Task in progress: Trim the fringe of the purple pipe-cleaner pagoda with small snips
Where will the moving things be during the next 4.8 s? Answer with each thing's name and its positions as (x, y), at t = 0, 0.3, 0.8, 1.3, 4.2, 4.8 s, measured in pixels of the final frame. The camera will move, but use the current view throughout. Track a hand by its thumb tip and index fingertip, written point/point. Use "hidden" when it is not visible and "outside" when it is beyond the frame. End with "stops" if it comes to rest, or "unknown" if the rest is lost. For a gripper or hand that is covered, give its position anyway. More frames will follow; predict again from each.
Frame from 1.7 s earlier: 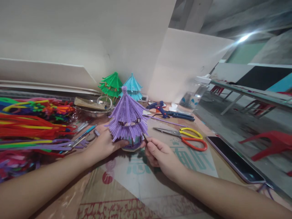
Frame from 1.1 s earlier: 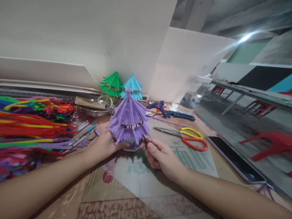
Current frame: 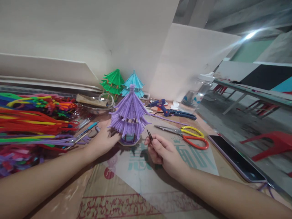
purple pipe-cleaner pagoda: (131, 116) (131, 115) (124, 114) (128, 118) (123, 115) (125, 111)
small dark snips: (151, 137) (150, 139) (146, 142) (146, 146) (223, 142) (145, 145)
left hand: (122, 131)/(127, 126) (131, 137)/(128, 132) (129, 138)/(127, 136) (133, 139)/(133, 132) (127, 134)/(129, 128) (130, 135)/(130, 129)
right hand: (151, 140)/(146, 145) (151, 139)/(145, 147) (148, 142)/(143, 151) (146, 144)/(142, 154) (207, 142)/(179, 157) (146, 144)/(141, 152)

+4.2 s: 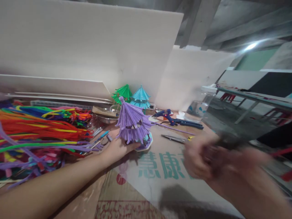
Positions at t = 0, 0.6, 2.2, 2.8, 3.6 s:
small dark snips: (224, 146) (155, 150) stops
left hand: (137, 141)/(138, 135) (139, 141)/(140, 137) (145, 146)/(142, 136) stops
right hand: (210, 146)/(187, 161) (156, 149)/(151, 157) stops

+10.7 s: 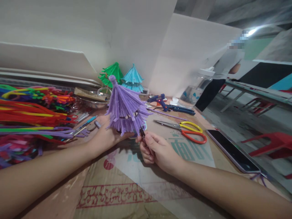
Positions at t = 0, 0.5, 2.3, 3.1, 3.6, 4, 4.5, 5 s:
right hand: (144, 134)/(139, 142) (143, 135)/(139, 143) (144, 133)/(139, 144) (142, 137)/(139, 146) (142, 137)/(140, 146) (143, 137)/(139, 146) (141, 137)/(139, 146) (140, 139)/(138, 147)

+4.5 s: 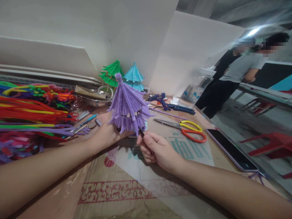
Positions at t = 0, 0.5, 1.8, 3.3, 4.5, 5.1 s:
purple pipe-cleaner pagoda: (130, 106) (127, 104) (128, 105) (132, 115) (128, 106) (129, 105)
small dark snips: (142, 135) (141, 134) (143, 133) (155, 134) (144, 134) (144, 134)
left hand: (132, 129)/(128, 127) (131, 127)/(130, 126) (130, 129)/(130, 128) (133, 129)/(134, 129) (132, 129)/(128, 129) (131, 129)/(130, 126)
right hand: (142, 135)/(140, 144) (141, 136)/(138, 145) (143, 134)/(139, 143) (142, 136)/(151, 145) (143, 134)/(139, 140) (144, 133)/(140, 141)

